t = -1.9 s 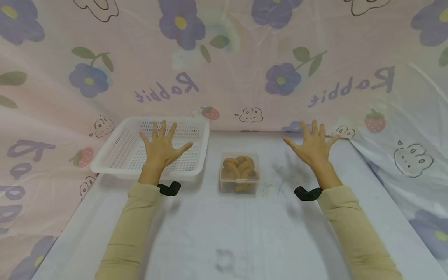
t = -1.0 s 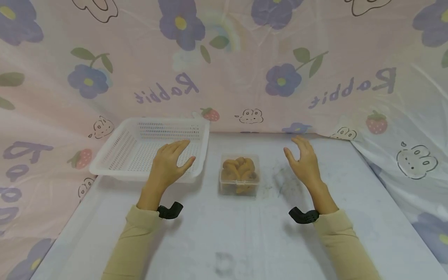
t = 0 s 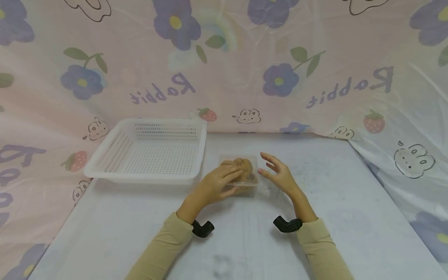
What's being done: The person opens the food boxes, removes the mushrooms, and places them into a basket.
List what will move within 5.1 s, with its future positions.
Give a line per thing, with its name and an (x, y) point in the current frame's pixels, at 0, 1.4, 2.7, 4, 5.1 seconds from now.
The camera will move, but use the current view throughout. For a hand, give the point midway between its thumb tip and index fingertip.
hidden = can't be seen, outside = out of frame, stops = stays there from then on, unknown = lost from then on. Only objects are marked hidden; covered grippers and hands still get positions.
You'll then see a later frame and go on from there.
left hand: (241, 181) (242, 182) (243, 181) (236, 168) (228, 169)
right hand: (263, 163) (253, 173) (253, 174) (257, 169) (257, 170)

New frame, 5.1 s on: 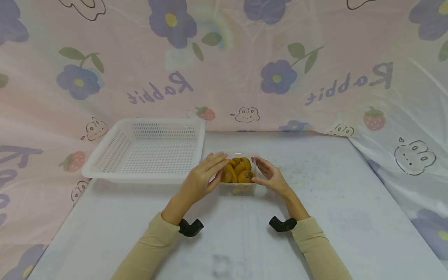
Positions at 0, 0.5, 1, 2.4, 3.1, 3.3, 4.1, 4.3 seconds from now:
left hand: (227, 168) (227, 155) (228, 148) (231, 135) (234, 131) (235, 131) (236, 145) (237, 151)

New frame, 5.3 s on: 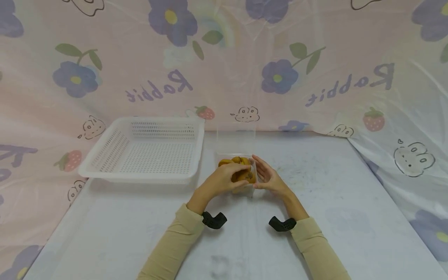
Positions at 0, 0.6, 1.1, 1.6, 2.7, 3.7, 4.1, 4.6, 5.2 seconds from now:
yellow-brown mushroom: (246, 177) (246, 177) (247, 176) (246, 175) (226, 158) (182, 149) (179, 156) stops
left hand: (251, 176) (252, 178) (252, 174) (250, 176) (226, 152) (175, 140) (175, 145) (175, 148) (183, 147)

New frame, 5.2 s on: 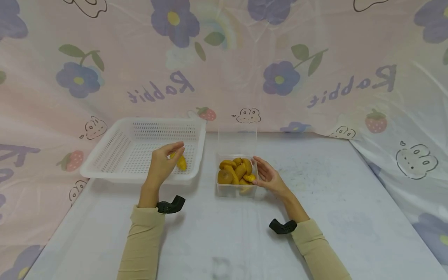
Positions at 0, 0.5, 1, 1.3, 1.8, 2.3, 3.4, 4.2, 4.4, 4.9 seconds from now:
yellow-brown mushroom: (225, 177) (225, 177) (225, 177) (225, 177) (225, 176) (232, 175) (235, 173) (235, 170) (234, 167) (228, 161)
left hand: (184, 147) (201, 153) (222, 168) (228, 174) (230, 177) (237, 176) (242, 174) (238, 169) (236, 167) (226, 157)

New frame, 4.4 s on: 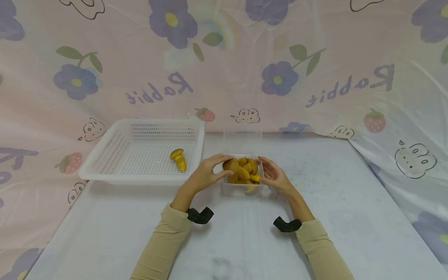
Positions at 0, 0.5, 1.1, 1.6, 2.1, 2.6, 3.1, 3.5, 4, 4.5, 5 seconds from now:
yellow-brown mushroom: (233, 168) (227, 162) (206, 154) (189, 151) (179, 151) (177, 161) (157, 173) stops
left hand: (235, 167) (225, 158) (201, 149) (183, 142) (172, 142) (172, 152) (172, 151) (179, 150) (195, 153) (219, 162) (234, 164)

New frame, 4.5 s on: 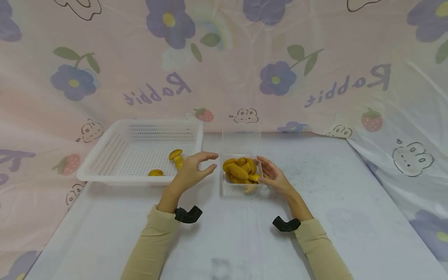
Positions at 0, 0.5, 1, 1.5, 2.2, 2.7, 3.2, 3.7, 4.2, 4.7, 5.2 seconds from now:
yellow-brown mushroom: (235, 170) (235, 170) (235, 170) (236, 170) (239, 169) (238, 163) (225, 149) (208, 134) (192, 128) (182, 129) (181, 145)
left hand: (218, 162) (233, 164) (239, 169) (239, 169) (241, 169) (240, 163) (226, 148) (208, 132) (191, 126) (181, 127) (179, 131)

